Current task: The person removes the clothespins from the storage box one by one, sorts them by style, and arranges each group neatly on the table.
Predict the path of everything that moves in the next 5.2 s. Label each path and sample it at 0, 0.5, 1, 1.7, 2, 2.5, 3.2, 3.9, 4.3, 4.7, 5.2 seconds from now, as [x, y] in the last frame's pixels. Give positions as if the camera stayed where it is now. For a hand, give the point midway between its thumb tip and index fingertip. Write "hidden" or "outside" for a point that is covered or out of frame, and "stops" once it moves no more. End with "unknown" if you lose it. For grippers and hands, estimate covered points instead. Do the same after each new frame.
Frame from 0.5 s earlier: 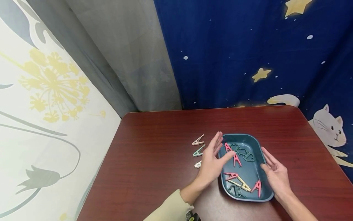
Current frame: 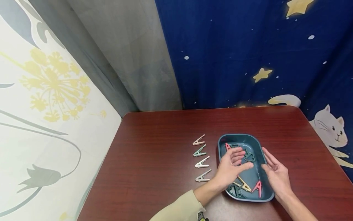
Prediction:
pale yellow clothespin: [243, 185] [243, 185] [243, 185] [251, 185] [256, 178] [251, 170] [230, 163] [207, 176] [204, 183] [203, 188] [205, 191]
left hand: [246, 157] [253, 177] [250, 186] [255, 186] [258, 178] [250, 163] [221, 158] [198, 172] [196, 183] [196, 188] [196, 192]

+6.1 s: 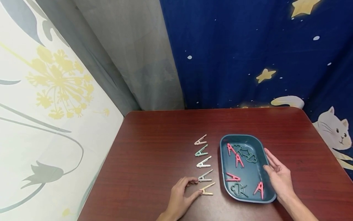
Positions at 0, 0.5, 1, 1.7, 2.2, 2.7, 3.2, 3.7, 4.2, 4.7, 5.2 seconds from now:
dark green round clip: [251, 158] [251, 158] [251, 158] [251, 158] [251, 158] [251, 158] [254, 164] [256, 163] [255, 155] [254, 150] [235, 135]
left hand: [197, 187] [196, 167] [223, 150] [245, 146] [251, 150] [253, 156] [253, 163] [257, 161] [253, 151] [248, 143] [228, 131]

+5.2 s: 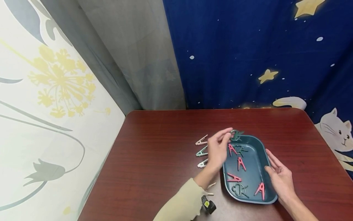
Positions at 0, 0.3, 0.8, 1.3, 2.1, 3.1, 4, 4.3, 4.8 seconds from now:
dark green round clip: [237, 135] [214, 130] [193, 136] [187, 142] [186, 144] hidden [186, 144] stops
left hand: [229, 131] [207, 127] [186, 134] [180, 139] [179, 142] [199, 113] [243, 136] [242, 140] [242, 146]

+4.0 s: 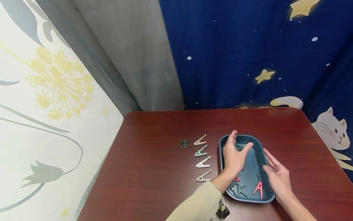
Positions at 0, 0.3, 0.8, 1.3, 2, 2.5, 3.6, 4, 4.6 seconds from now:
dark green round clip: [239, 148] [239, 148] [239, 148] [243, 151] [247, 155] [251, 152] [206, 136] [190, 150] [186, 161]
left hand: [241, 135] [240, 140] [240, 145] [239, 149] [248, 155] [253, 149] [199, 138] [183, 151] [178, 161]

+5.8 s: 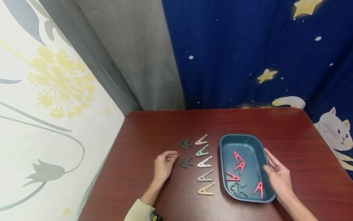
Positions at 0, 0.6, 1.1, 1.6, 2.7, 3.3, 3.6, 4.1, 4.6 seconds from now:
dark green round clip: [238, 189] [238, 189] [238, 189] [238, 189] [238, 189] [243, 190] [246, 191] [250, 186] [248, 177]
left hand: [174, 154] [178, 129] [206, 127] [242, 150] [248, 185] [243, 192] [245, 196] [253, 193] [251, 174]

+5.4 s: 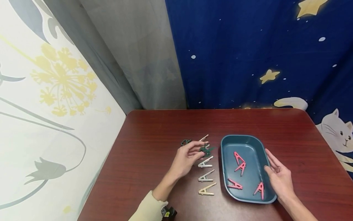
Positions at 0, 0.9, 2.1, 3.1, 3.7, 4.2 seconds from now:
dark green round clip: [207, 150] [188, 175] [187, 185] stops
left hand: [202, 150] [182, 173] [179, 181] [200, 134] [240, 143] [239, 152]

